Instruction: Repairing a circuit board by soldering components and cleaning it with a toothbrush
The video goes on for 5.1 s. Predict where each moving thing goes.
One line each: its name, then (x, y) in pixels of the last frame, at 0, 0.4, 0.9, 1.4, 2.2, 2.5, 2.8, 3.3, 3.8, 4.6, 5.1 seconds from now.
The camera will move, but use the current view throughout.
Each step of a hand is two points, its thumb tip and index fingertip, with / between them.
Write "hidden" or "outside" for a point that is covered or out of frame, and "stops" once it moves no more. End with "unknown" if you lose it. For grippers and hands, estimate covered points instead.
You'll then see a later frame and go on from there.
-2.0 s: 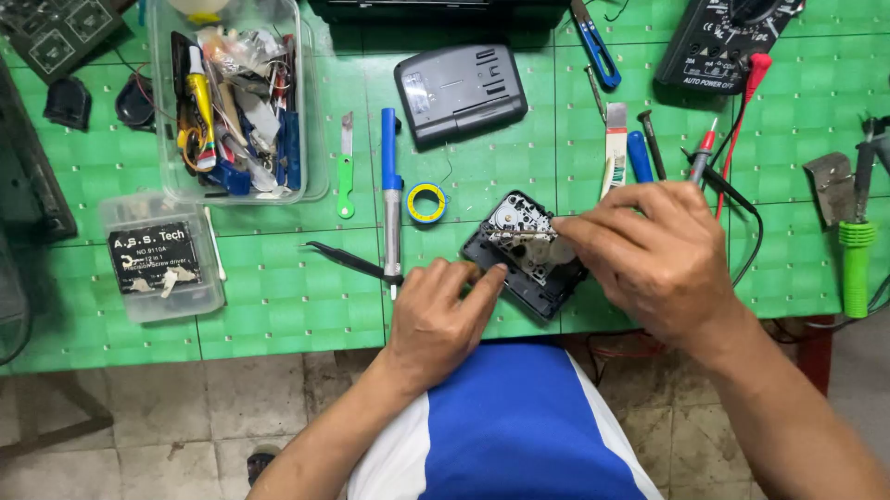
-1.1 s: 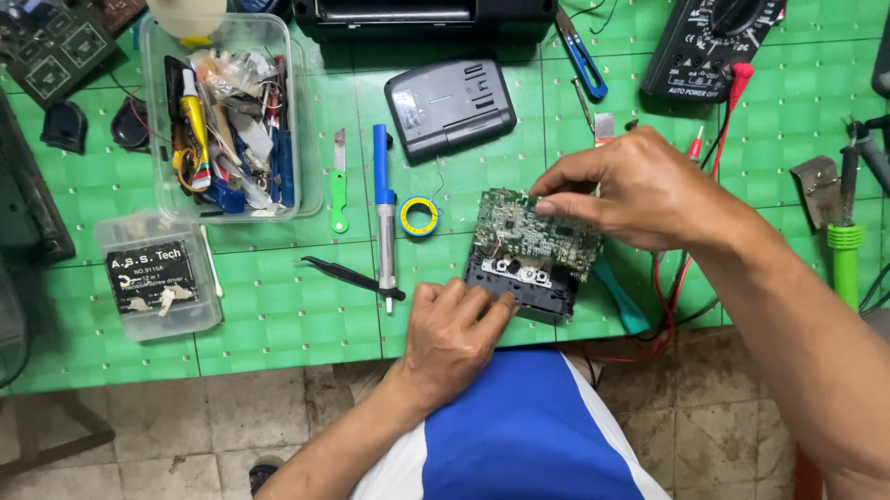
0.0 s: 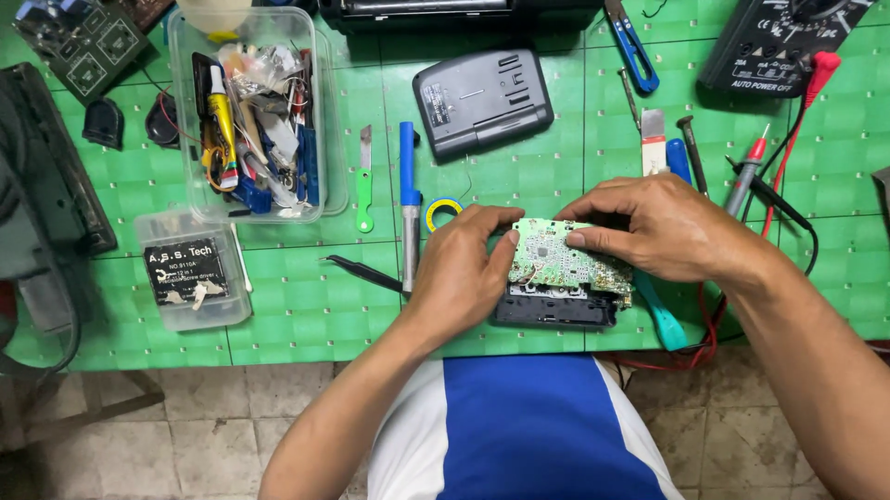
green circuit board: (570, 257) (570, 257) (567, 263) (562, 258) (572, 258) (577, 261) (576, 268) (566, 269) (560, 283) (561, 276) (552, 280)
black cassette player body: (553, 299) (553, 298) (557, 302) (554, 298) (560, 296) (569, 293) (563, 303) (527, 262) (528, 258) (524, 251) (516, 253)
left hand: (514, 233)/(522, 215) (524, 231)/(528, 226) (519, 245)/(522, 238) (519, 243)/(525, 235) (530, 249)/(535, 231) (509, 284)/(497, 251) (522, 347)/(520, 339) (513, 300)/(499, 263) (520, 305)/(493, 254) (534, 303)/(506, 252) (508, 290)/(483, 248)
right hand: (570, 241)/(558, 222) (571, 245)/(558, 222) (566, 254)/(553, 228) (572, 250)/(556, 216) (618, 262)/(603, 218) (613, 263)/(601, 230) (613, 268)/(604, 236) (595, 303)/(607, 287) (578, 330)/(583, 310) (574, 326)/(589, 272) (575, 329)/(587, 276)

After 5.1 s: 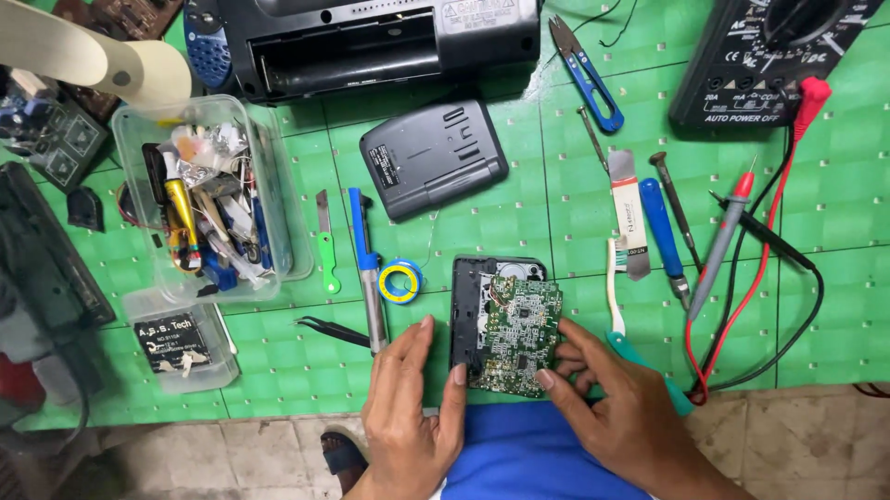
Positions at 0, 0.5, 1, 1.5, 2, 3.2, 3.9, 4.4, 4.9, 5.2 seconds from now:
green-handled soldering iron: hidden hidden hidden outside outside hidden hidden (863, 305) (800, 323) (758, 311)
blue and yellow solder wire spool: (399, 283) (399, 283) (399, 283) (399, 283) (399, 283) (403, 279) (400, 305) stops
left hand: (456, 368)/(427, 326) (435, 390)/(422, 356) (406, 415)/(407, 388) (397, 380)/(398, 356) (386, 349)/(387, 322) (413, 286)/(394, 272) (386, 318)/(384, 324) (437, 359)/(437, 326) (449, 353)/(439, 331) (427, 329)/(427, 325)
right hand: (546, 383)/(561, 323) (546, 382)/(560, 326) (767, 395)/(750, 379) outside outside/(887, 297) unknown

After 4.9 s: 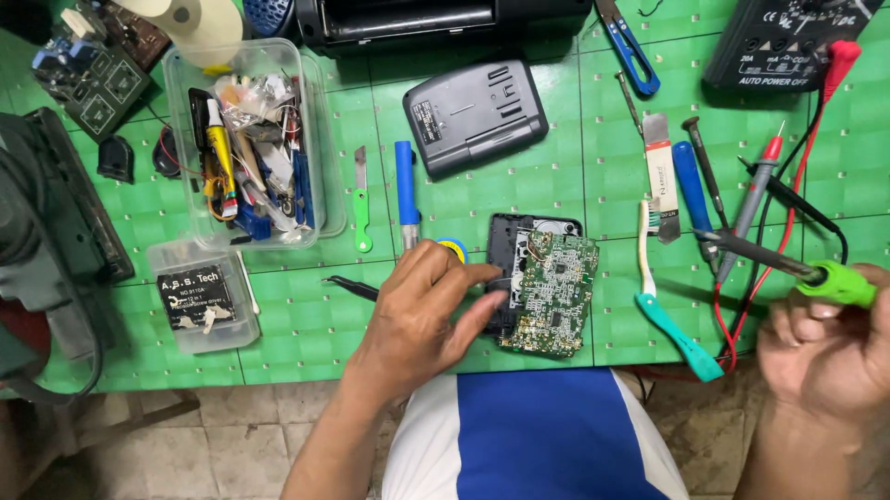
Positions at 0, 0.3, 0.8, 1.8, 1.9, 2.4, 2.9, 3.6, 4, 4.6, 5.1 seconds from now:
green-handled soldering iron: (832, 281) (792, 267) (745, 261) (743, 259) (740, 257) (761, 269) (770, 286) (757, 278) (770, 276) (789, 266) (873, 266)
left hand: (501, 292)/(491, 270) (482, 265)/(479, 263) (480, 245)/(476, 245) (502, 248)/(496, 249) (502, 249)/(495, 253) (521, 263)/(517, 263) (568, 251)/(563, 256) (576, 238)/(568, 245) (577, 241)/(567, 250) (552, 237)/(543, 246) (541, 216)/(496, 156)
right hand: (885, 294)/(855, 291) (852, 277)/(818, 269) (806, 266)/(774, 261) (800, 260)/(769, 258) (801, 259)/(769, 257) (822, 269)/(792, 268) (835, 282)/(790, 290) (833, 268)/(778, 282) (851, 262)/(787, 281) (871, 244)/(810, 291) outside/(880, 299)

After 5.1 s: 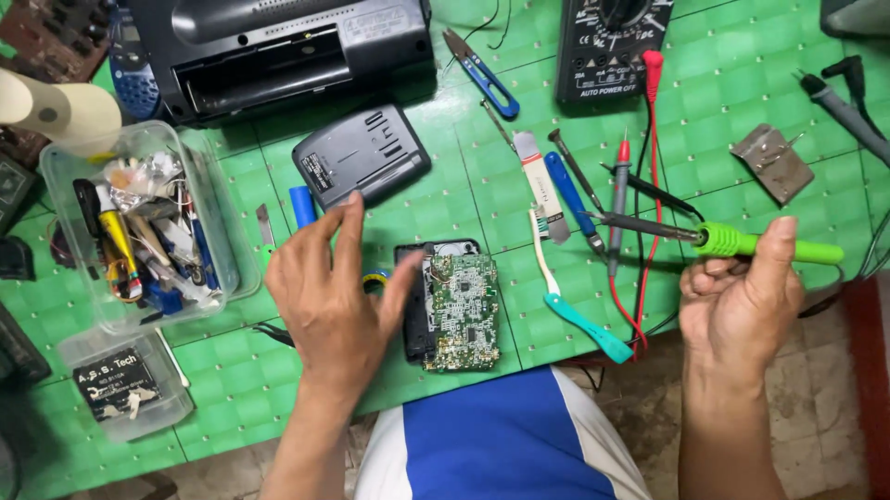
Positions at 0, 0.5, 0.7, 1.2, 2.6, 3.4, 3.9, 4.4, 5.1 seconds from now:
green-handled soldering iron: (719, 239) (757, 233) (754, 230) (730, 199) (746, 232) (743, 231) (733, 237) (743, 232) (756, 215)
small green utility knife: (266, 236) (260, 239) (258, 240) (253, 243) hidden hidden hidden hidden (244, 267)
left hand: (416, 249)/(360, 203) (371, 191)/(367, 182) (326, 222)/(316, 220) (284, 274)/(267, 273) (413, 295)/(406, 282) (586, 231)/(578, 255) (578, 228)/(580, 247) (568, 239)/(583, 252) (247, 283)/(228, 273)
right hand: (792, 226)/(735, 266) (824, 228)/(758, 260) (814, 227)/(758, 251) (759, 242)/(758, 246) (814, 220)/(747, 257) (803, 220)/(748, 252) (790, 232)/(750, 245) (808, 221)/(746, 261) (777, 227)/(761, 251)

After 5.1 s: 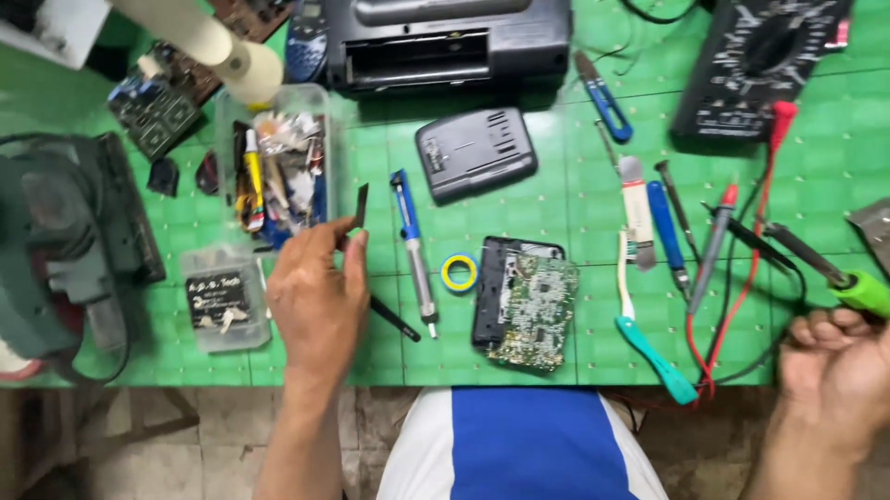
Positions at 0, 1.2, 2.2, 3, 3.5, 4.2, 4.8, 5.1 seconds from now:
green-handled soldering iron: (859, 289) (854, 299) (748, 302) (733, 307) (728, 302) (725, 303) stops
small green utility knife: (359, 222) (379, 245) stops
left hand: (364, 236)/(351, 223) (501, 251)/(508, 241) (515, 265)/(514, 257) (540, 271)/(541, 272) stops
right hand: (882, 307)/(858, 327) outside/(851, 322) (820, 294)/(772, 304) (803, 294)/(752, 317) (800, 284)/(744, 321) (793, 285)/(747, 319) stops

